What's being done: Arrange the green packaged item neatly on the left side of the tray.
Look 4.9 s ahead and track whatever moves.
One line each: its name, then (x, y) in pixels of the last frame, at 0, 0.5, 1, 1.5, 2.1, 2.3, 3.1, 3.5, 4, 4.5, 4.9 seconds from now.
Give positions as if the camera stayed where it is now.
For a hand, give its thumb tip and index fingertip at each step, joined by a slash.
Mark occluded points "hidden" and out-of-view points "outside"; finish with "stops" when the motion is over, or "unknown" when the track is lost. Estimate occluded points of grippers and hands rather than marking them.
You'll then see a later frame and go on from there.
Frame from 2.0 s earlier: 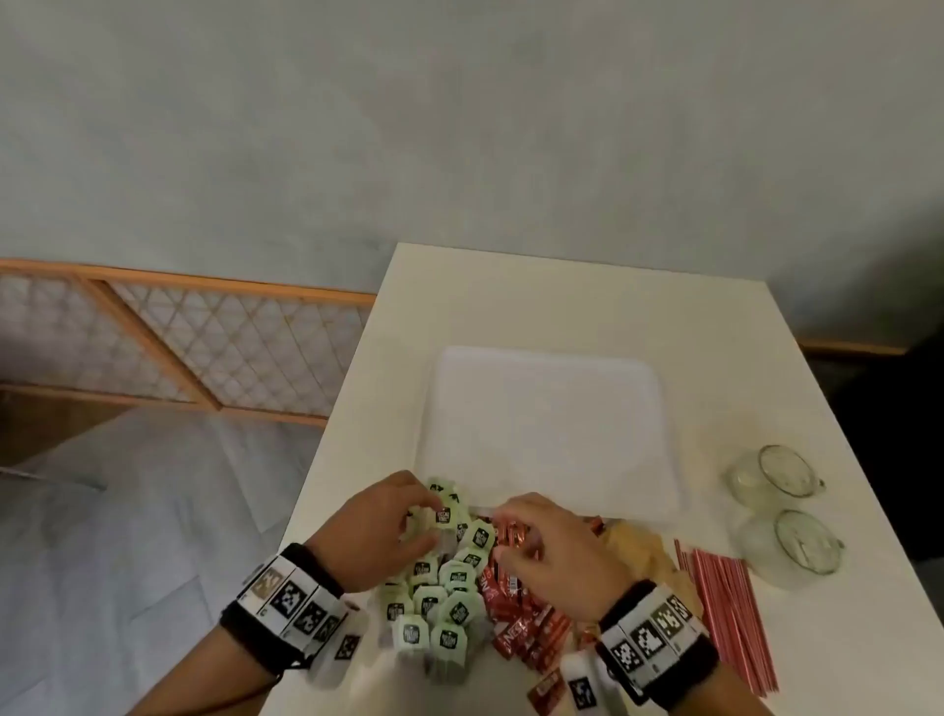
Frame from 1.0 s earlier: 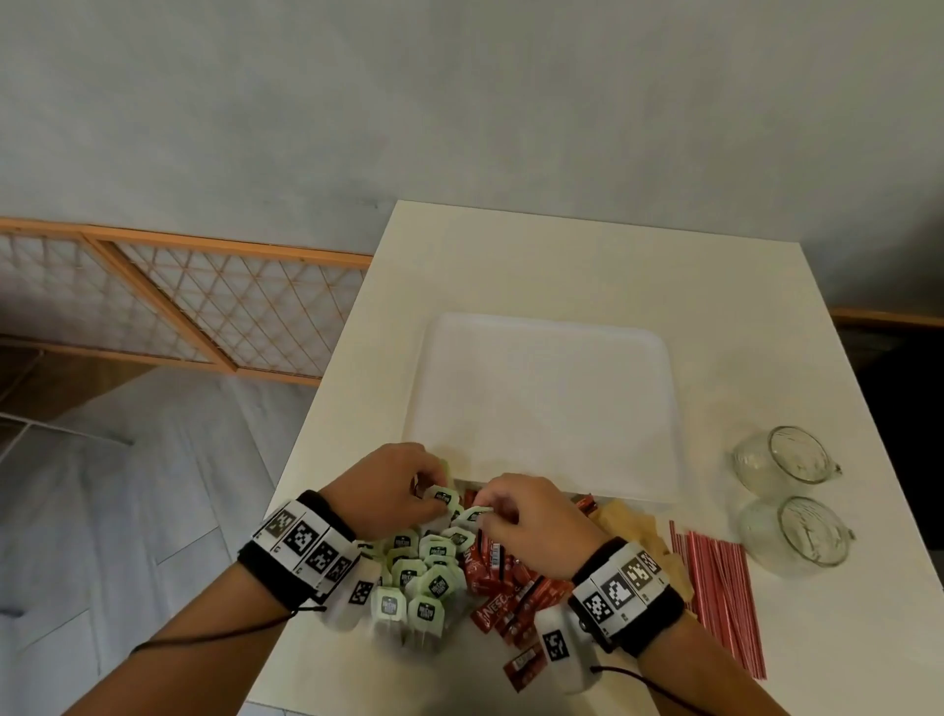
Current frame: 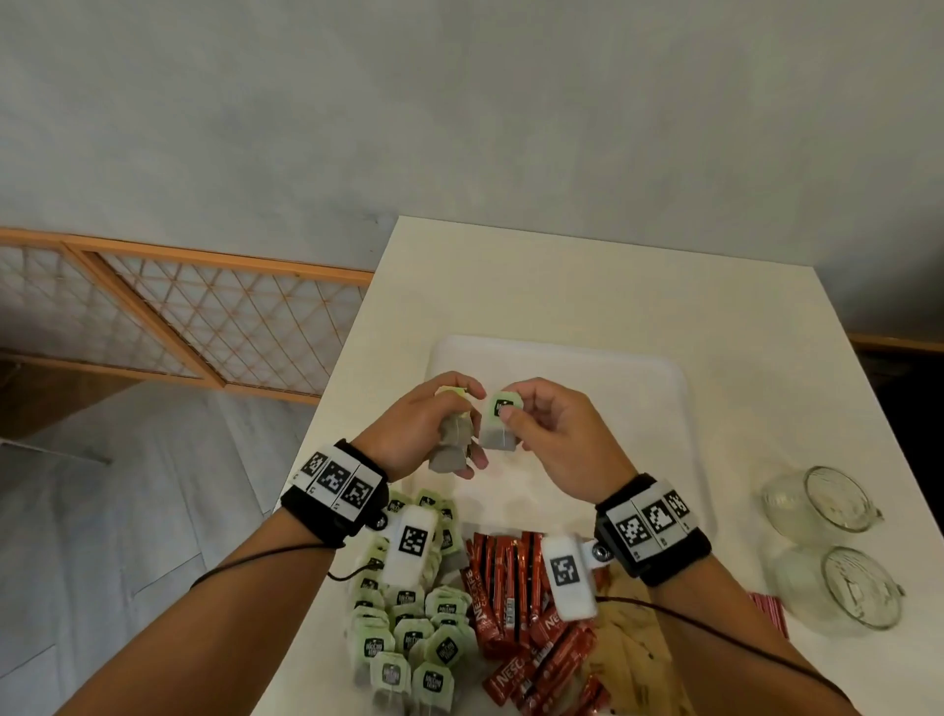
green tea bag: (501, 418) (484, 365) (470, 327) (451, 326) (447, 318) stops
green tea bag: hidden hidden hidden (425, 333) (437, 330) (446, 329) (465, 331) (468, 340) (463, 331) (474, 329) (472, 325)
green tea bag: (453, 431) (447, 366) (426, 349) (422, 345) (415, 343) (417, 344) (417, 338) (417, 340) (417, 342) (404, 336) (406, 336)
left hand: (468, 408)/(483, 404) (472, 368)/(473, 372) (432, 352)/(449, 347) (429, 345)/(433, 346) (447, 338)/(445, 346) (449, 336)/(449, 348) (442, 332)/(450, 338) (446, 321)/(452, 328) (452, 343)/(451, 343) (433, 333)/(433, 331) (436, 333)/(432, 329)
right hand: (507, 412)/(496, 409) (489, 371)/(489, 379) (481, 337)/(480, 350) (462, 337)/(460, 347) (448, 329)/(447, 340) (461, 325)/(459, 337) (482, 328)/(471, 339) (479, 335)/(474, 346) (471, 348)/(472, 361) (479, 342)/(486, 362) (475, 327)/(486, 350)

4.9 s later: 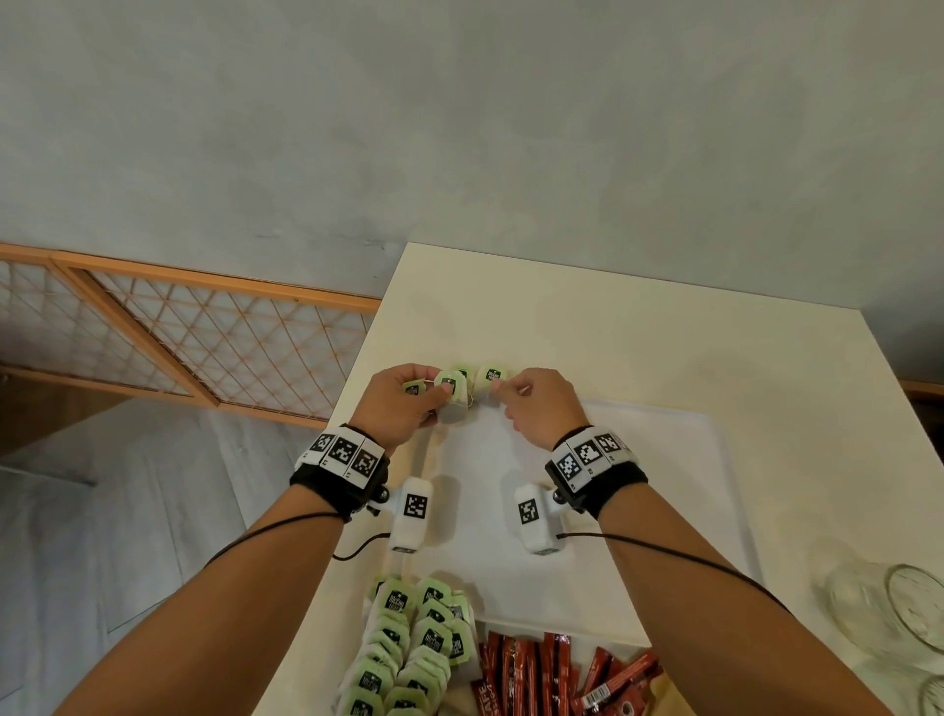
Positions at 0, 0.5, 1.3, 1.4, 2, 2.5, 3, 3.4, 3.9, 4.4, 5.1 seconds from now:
green tea bag: (450, 391) (474, 388) (519, 388) (520, 387) (511, 393) (515, 389) stops
green tea bag: (415, 390) (427, 380) (444, 386) (445, 385) (442, 384) (443, 386) (472, 389) (471, 387) (456, 386) (456, 393) (457, 401)
left hand: (450, 386)/(445, 382) (463, 376)/(460, 375) (451, 399)/(456, 388) (453, 399)/(459, 388) (454, 398)/(458, 386) (456, 399)/(459, 393) (475, 414)/(465, 319) (461, 386)/(455, 387) (449, 384)/(447, 385) (419, 385)/(418, 380) (444, 564)/(444, 539)
right hand: (494, 379)/(505, 405) (491, 407)/(490, 419) (536, 401)/(532, 422) (535, 400)/(534, 421) (502, 395)/(492, 385) (513, 404)/(510, 398) (475, 390)/(469, 389) (480, 382)/(475, 381) (462, 398)/(470, 421) (455, 407)/(471, 430) (480, 527)/(494, 555)

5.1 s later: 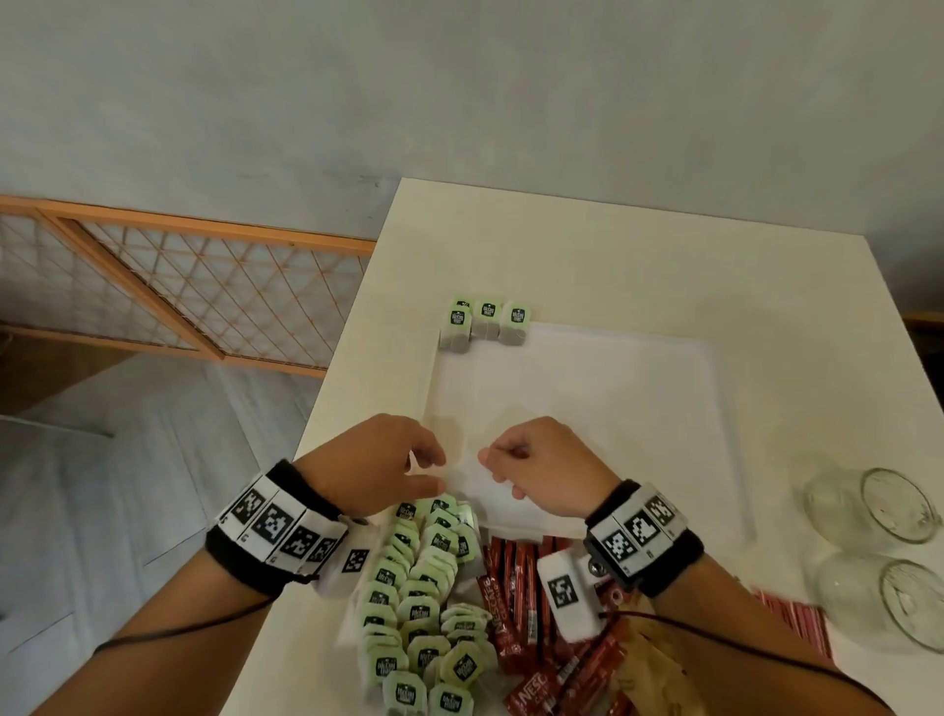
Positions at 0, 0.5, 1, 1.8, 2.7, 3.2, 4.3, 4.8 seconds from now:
green tea bag: hidden hidden (468, 538) (478, 487) (504, 469) (496, 410) (483, 334) (485, 328)
green tea bag: hidden hidden hidden hidden hidden (469, 405) (450, 355) (467, 357)
green tea bag: hidden hidden (432, 482) hidden (455, 451) (433, 399) (415, 347) (432, 349)
left hand: (449, 481)/(449, 461) (445, 514)/(438, 515) (441, 479)/(422, 490) (502, 511)/(496, 471) (494, 472)/(500, 462) (469, 416)/(465, 420) (443, 360)/(447, 361) (461, 357)/(465, 361)
right hand: (482, 449)/(496, 475) (458, 526)/(470, 544) (482, 507)/(485, 526) (501, 461)/(504, 485) (514, 454)/(497, 463) (502, 439)/(496, 440) (492, 352)/(492, 367) (490, 369)/(484, 382)

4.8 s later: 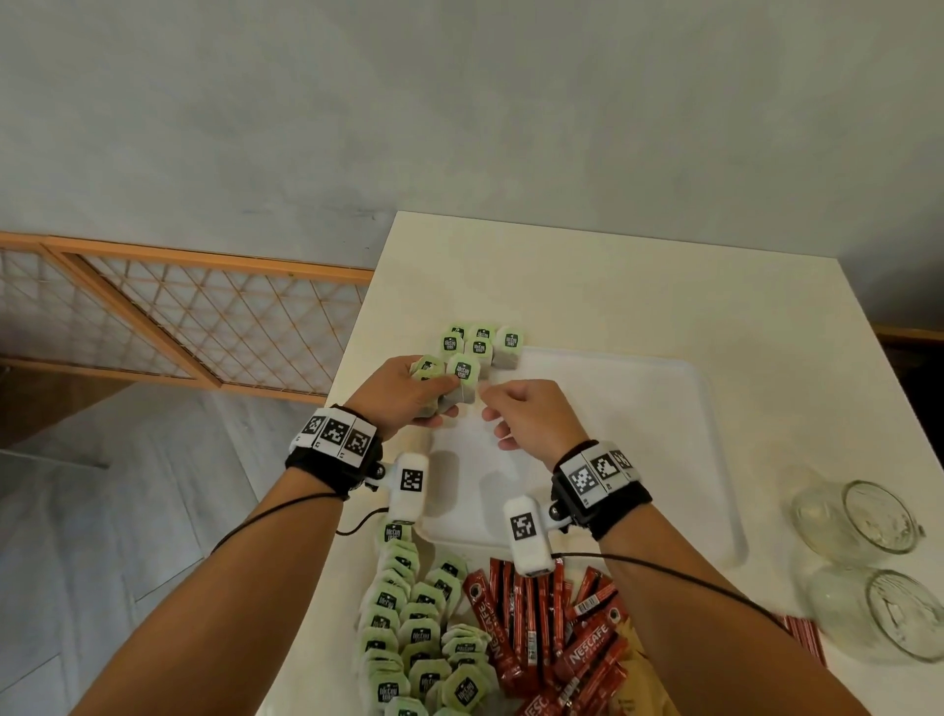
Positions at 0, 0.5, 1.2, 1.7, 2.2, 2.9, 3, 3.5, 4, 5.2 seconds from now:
green tea bag: (462, 378) (489, 370) (505, 354) stops
green tea bag: hidden hidden (446, 375) (464, 388) (462, 369) (449, 369) stops
green tea bag: hidden hidden hidden hidden hidden (416, 371) (424, 375) (452, 388) (475, 367) (481, 357)
green tea bag: hidden hidden hidden hidden hidden hidden hidden (426, 366) (418, 368) (467, 381)
green tea bag: (428, 371) (437, 366) (435, 365) (442, 374) (404, 352) (410, 351) (412, 355) (422, 371) (415, 372) (440, 387)
left hand: (456, 378)/(460, 381) (464, 386)/(467, 377) (465, 393)/(465, 374) (467, 393)/(468, 386) (421, 380)/(426, 369) (429, 389)/(433, 381) (432, 391)/(438, 381) (454, 395)/(457, 387) (432, 384)/(444, 384) (458, 400)/(460, 405)
right hand: (484, 389)/(479, 402) (498, 380)/(495, 385) (515, 362)/(520, 373) (476, 400)/(476, 407) (475, 382)/(475, 399) (449, 374)/(467, 390) (451, 369)/(463, 374) (464, 400)/(460, 408) (486, 383)/(483, 403) (471, 390)/(476, 408)

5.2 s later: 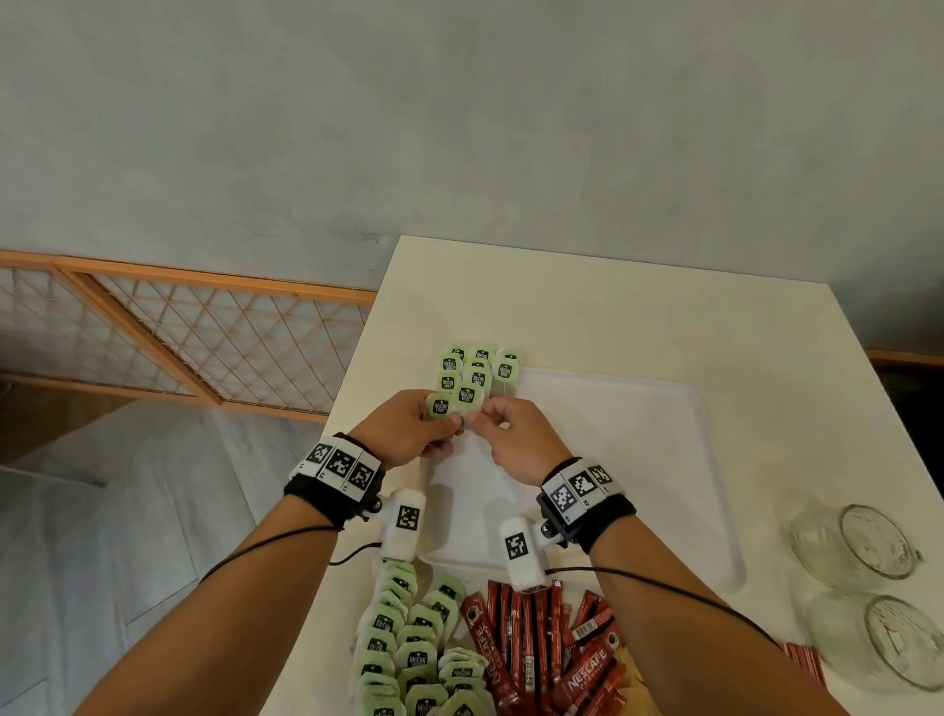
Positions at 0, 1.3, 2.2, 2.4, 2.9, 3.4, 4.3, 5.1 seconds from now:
green tea bag: (466, 402) (503, 384) stops
green tea bag: (440, 407) (450, 383) (463, 382) (468, 390) (460, 381) (451, 398) stops
left hand: (457, 420)/(459, 425) (456, 407)/(459, 394) (464, 405)/(474, 364) (472, 416)/(480, 382) (445, 385)/(447, 395) (417, 407)/(413, 407) (444, 545)/(444, 529) (487, 647)/(481, 646)
right hand: (470, 411)/(475, 428) (505, 388)/(517, 377) (488, 385)/(488, 373) (478, 389)/(486, 401) (464, 396)/(476, 417) (463, 408)/(467, 428) (457, 496)/(464, 526) (489, 650)/(486, 648)

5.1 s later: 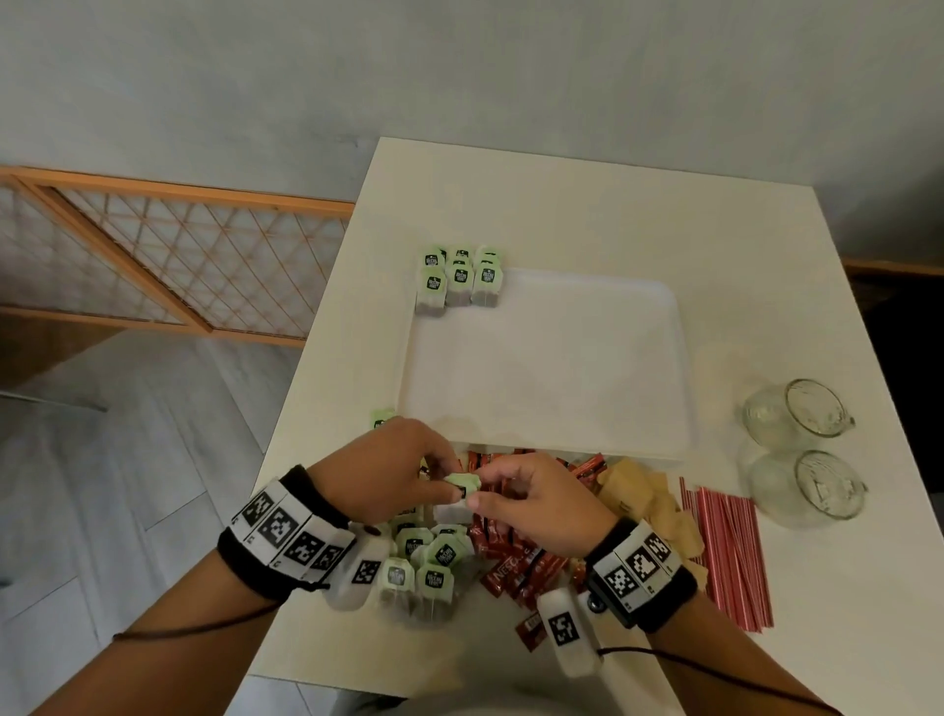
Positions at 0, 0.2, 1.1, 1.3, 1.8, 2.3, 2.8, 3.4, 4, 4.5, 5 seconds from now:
green tea bag: (459, 495) (461, 489) (476, 487) (474, 488) (480, 465) (477, 418) (472, 396) (470, 308) (455, 294) (455, 286) (455, 286)
bunch of green tea bags: hidden hidden (422, 487) (425, 489) (435, 451) (440, 421) (443, 392) (417, 334) (408, 308) (422, 310) (424, 315)
green tea bag: hidden hidden hidden hidden hidden hidden hidden hidden hidden (433, 317) (463, 308)
left hand: (465, 491)/(460, 492) (471, 488)/(465, 487) (426, 494)/(430, 474) (433, 495)/(426, 485) (452, 437)/(444, 445) (473, 391)/(488, 414) (466, 408)/(471, 400) (438, 356)/(434, 354) (426, 332)/(427, 326) (438, 336)/(445, 320) (437, 340)/(448, 321)
right hand: (467, 494)/(465, 495) (471, 488)/(471, 493) (484, 480)/(485, 491) (483, 483)/(483, 491) (490, 466)/(492, 476) (487, 416)/(479, 430) (481, 413)/(477, 424) (476, 322)/(480, 347) (462, 306)/(468, 332) (449, 325)/(441, 334) (472, 320)/(467, 326)

